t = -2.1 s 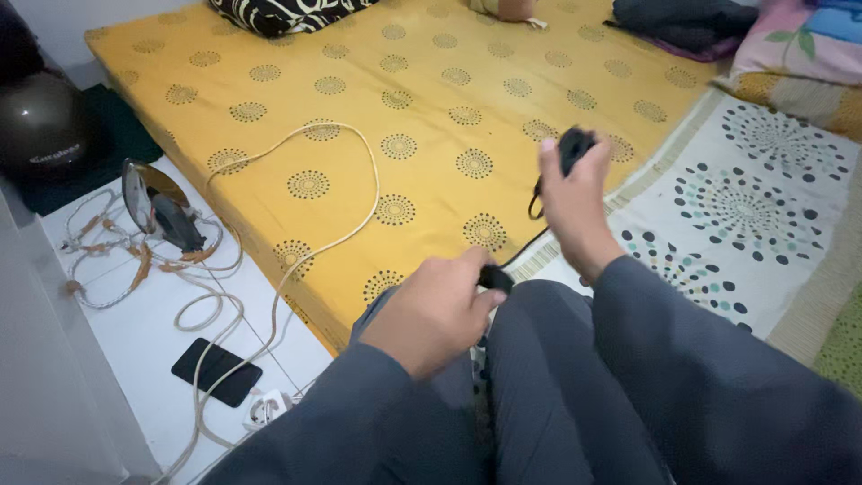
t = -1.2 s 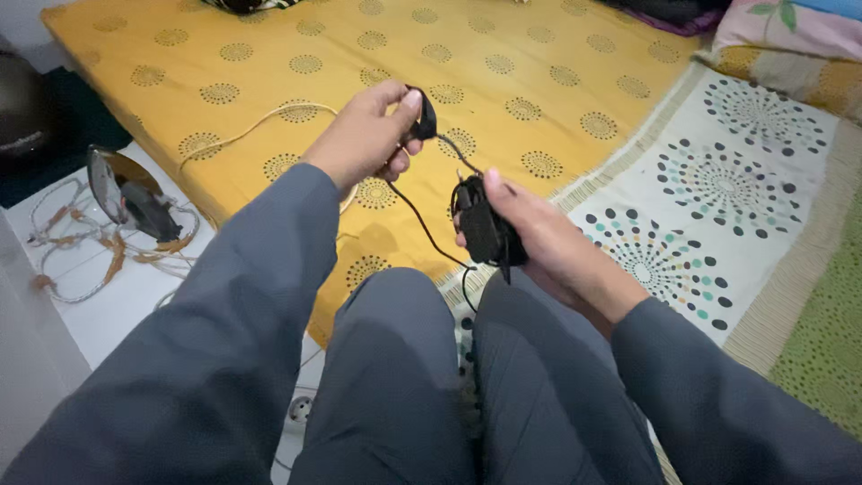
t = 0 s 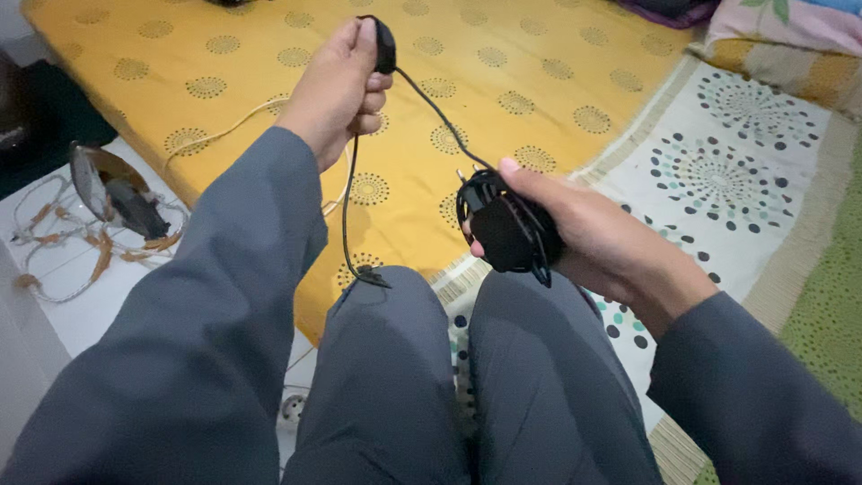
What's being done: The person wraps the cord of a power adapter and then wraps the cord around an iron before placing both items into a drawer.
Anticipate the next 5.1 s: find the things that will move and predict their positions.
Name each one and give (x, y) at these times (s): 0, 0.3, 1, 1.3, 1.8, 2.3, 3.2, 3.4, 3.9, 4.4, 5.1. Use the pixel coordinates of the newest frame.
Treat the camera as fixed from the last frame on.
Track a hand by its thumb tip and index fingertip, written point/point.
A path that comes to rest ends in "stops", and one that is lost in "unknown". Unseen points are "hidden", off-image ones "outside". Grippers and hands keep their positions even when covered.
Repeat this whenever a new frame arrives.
black power adapter with cord: (510, 226) (510, 182) (565, 98) (563, 114) (460, 247) (493, 206) (493, 198) (483, 201) (463, 193) (480, 184) (422, 223)
left hand: (368, 25)/(381, 50) (370, 81)/(385, 99) (348, 209)/(372, 208) (381, 185)/(402, 200) (375, 69)/(381, 100) (392, 162)/(398, 188) (476, 238)/(470, 228) (461, 236)/(457, 214) (447, 213)/(439, 197) (467, 238)/(474, 233) (397, 182)/(409, 187)
right hand: (509, 160)/(467, 205) (528, 106)/(465, 147) (617, 63)/(578, 70) (595, 75)/(606, 81) (465, 193)/(421, 213) (518, 138)/(453, 160) (516, 156)/(517, 148) (491, 158)/(493, 144) (456, 201)/(458, 195) (511, 146)/(495, 142) (477, 179)/(461, 184)

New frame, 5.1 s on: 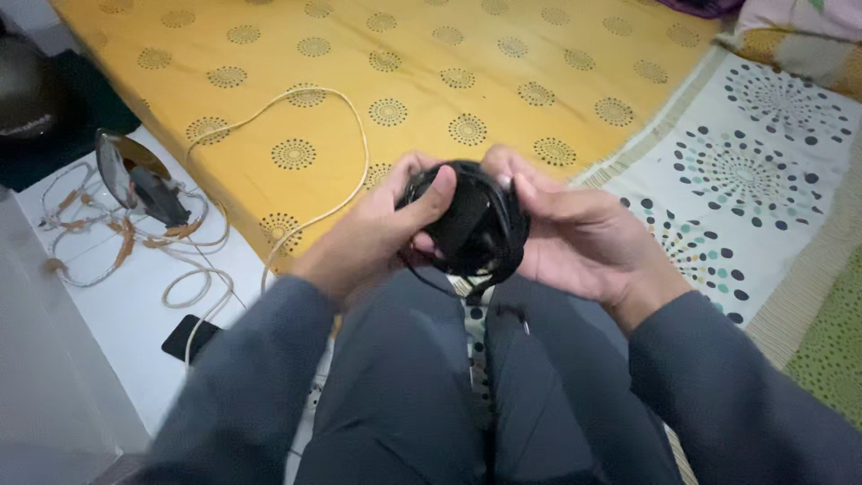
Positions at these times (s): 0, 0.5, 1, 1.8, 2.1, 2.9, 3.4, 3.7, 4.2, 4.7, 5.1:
black power adapter with cord: (469, 222) (475, 236) (379, 143) (475, 219) (479, 221) (493, 146) (485, 98) (424, 144) (436, 158) (410, 151) (343, 132)
left hand: (448, 179)/(458, 185) (437, 195)/(462, 199) (321, 103)/(376, 137) (430, 172)/(436, 214) (431, 219)/(425, 219) (437, 115)/(454, 125) (406, 90)/(456, 96) (373, 150)/(416, 147) (382, 160)/(418, 163) (368, 166)/(402, 158) (304, 157)/(337, 141)
right hand: (532, 182)/(514, 186) (524, 187)/(489, 197) (646, 155)/(630, 156) (490, 197)/(478, 180) (487, 212)/(500, 170) (580, 125)/(531, 143) (536, 145)/(517, 156) (525, 176)/(497, 194) (545, 200)/(543, 186) (600, 162)/(589, 142) (645, 175)/(621, 188)

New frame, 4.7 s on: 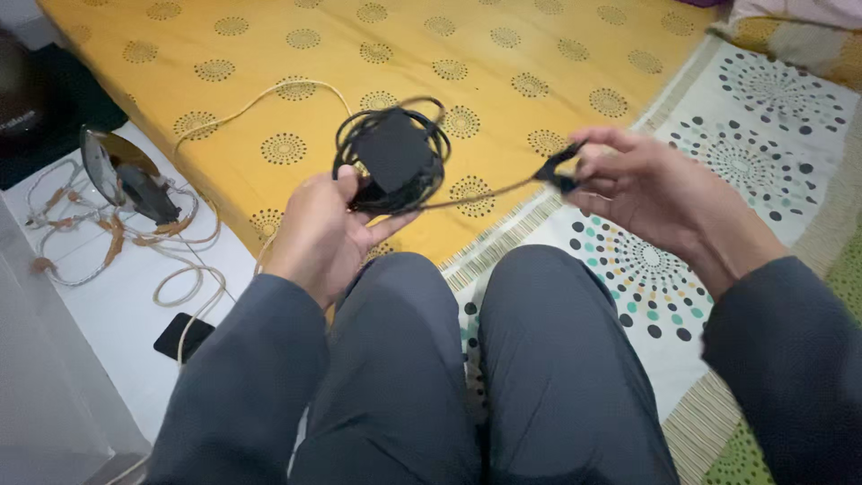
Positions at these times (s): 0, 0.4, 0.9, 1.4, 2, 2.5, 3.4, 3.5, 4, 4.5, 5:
black power adapter with cord: (393, 154) (324, 137) (382, 100) (355, 104) (351, 123) (363, 153) (408, 177) (417, 174) (482, 243) (512, 283) (491, 266)
left hand: (351, 171)/(386, 161) (285, 165)/(319, 147) (349, 133)/(385, 118) (325, 135)/(356, 115) (321, 149)/(345, 137) (345, 192)/(348, 173) (375, 193)/(401, 186) (378, 191)/(405, 181) (447, 222)/(456, 221) (496, 247)/(500, 240) (466, 221)/(473, 212)
right hand: (585, 157)/(572, 137) (629, 168)/(607, 181) (448, 286)/(430, 293) (504, 284)/(510, 281) (562, 265)/(562, 307) (675, 215)/(657, 229) (678, 132)/(668, 138) (678, 140)/(664, 146) (654, 37)/(654, 63) (466, 138)/(496, 160) (472, 135)/(480, 161)

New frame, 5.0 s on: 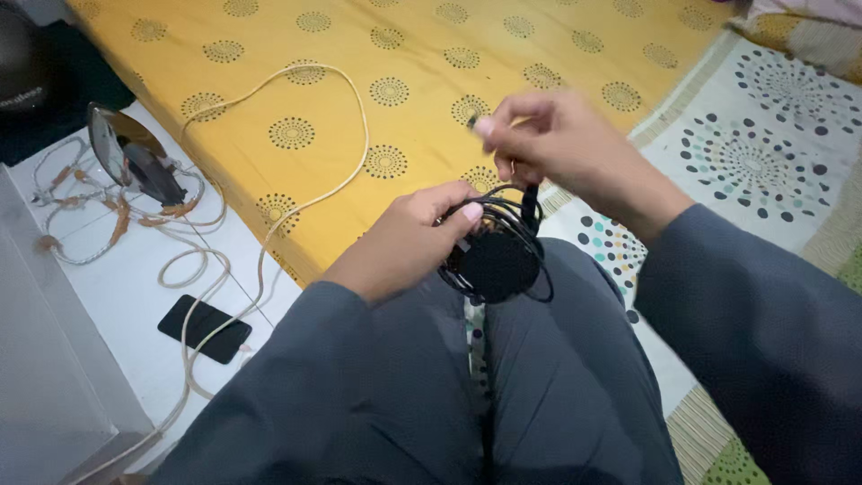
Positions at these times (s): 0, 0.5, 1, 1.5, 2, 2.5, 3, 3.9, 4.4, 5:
black power adapter with cord: (496, 257) (500, 244) (502, 234) (485, 256) (481, 305) (468, 293) (472, 252) (502, 204) (496, 200) (512, 205)
left hand: (472, 211)/(479, 202) (471, 197)/(470, 205) (475, 186)/(472, 189) (464, 211)/(461, 218) (469, 260)/(471, 261) (467, 234)/(464, 247) (476, 198)/(454, 222) (486, 136)/(481, 157) (479, 135)/(475, 153) (496, 137)/(484, 155)
right hand: (481, 123)/(488, 150) (505, 183)/(495, 193) (517, 168)/(496, 173) (513, 178)/(488, 199) (480, 281)/(476, 235) (473, 264)/(478, 252) (481, 213)/(482, 218) (572, 62)/(573, 63) (660, 91)/(652, 73) (655, 45)/(655, 18)

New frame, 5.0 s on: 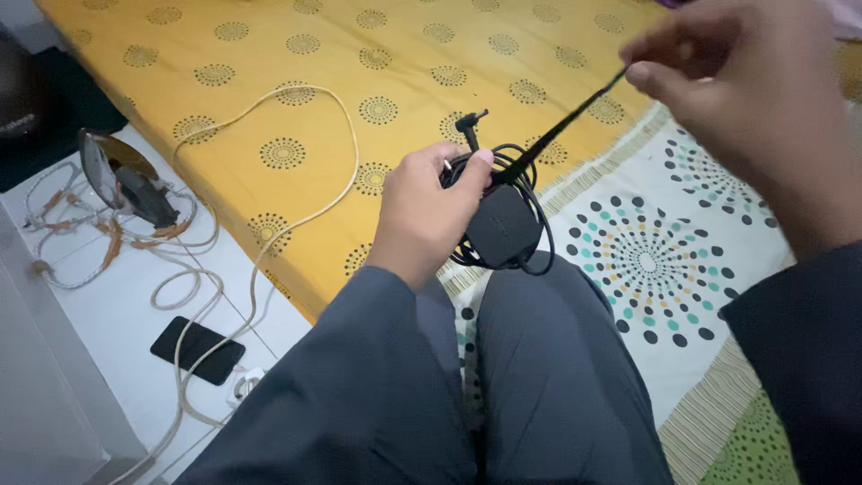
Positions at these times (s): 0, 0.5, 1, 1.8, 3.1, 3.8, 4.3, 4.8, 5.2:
black power adapter with cord: (501, 222) (519, 206) (581, 168) (522, 228) (467, 264) (394, 274) (391, 265) (345, 228) (336, 215)
left hand: (485, 156)/(475, 173) (509, 144)/(504, 148) (567, 123)/(560, 97) (529, 168)/(525, 163) (465, 221)/(461, 225) (385, 245)/(398, 247) (203, 256)/(219, 257) (254, 234)/(263, 234) (262, 246)/(252, 231)
right hand: (637, 71)/(637, 46) (671, 36)/(654, 47) (604, 60)/(585, 43) (549, 170)/(539, 191) (497, 231)/(469, 239) (415, 258)/(408, 253) (408, 256)/(400, 256) (363, 229)/(358, 233) (355, 224)/(386, 216)

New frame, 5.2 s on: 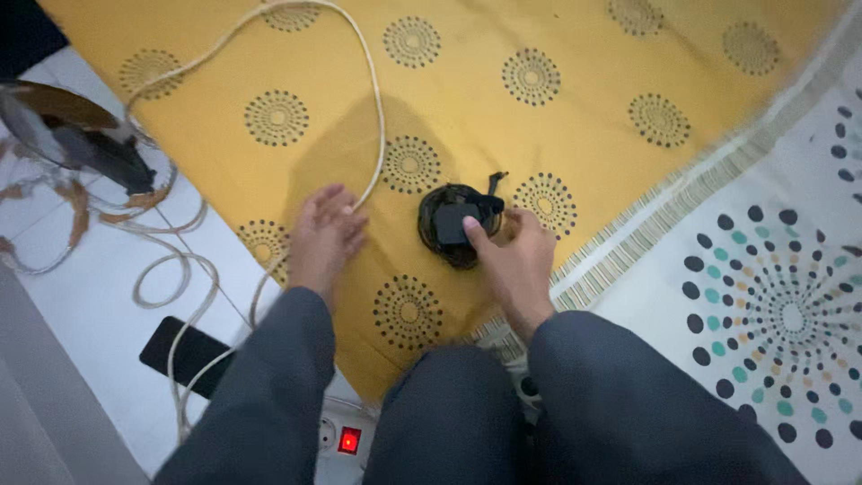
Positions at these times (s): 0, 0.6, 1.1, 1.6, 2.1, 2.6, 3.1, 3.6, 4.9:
black power adapter with cord: (458, 224) (570, 95) (570, 95) (570, 95) (570, 95) hidden hidden hidden hidden
clothes iron with taped cord: (74, 135) (74, 135) (74, 135) (74, 135) (74, 135) (74, 135) outside (239, 13) hidden
left hand: (349, 217)/(340, 191) (200, 134)/(201, 110) (142, 92)/(143, 58) (163, 103)/(171, 79) (177, 99)/(177, 83) (191, 93)/(199, 87) (251, 104)/(249, 101) (265, 113)/(268, 113) (326, 31)/(283, 15)
right hand: (470, 221)/(507, 213) (381, 75)/(399, 66) (288, 46)/(301, 59) (311, 79)/(311, 94) outside/(302, 22) outside/(313, 28) (287, 60)/(312, 66) (310, 89)/(336, 88) outside

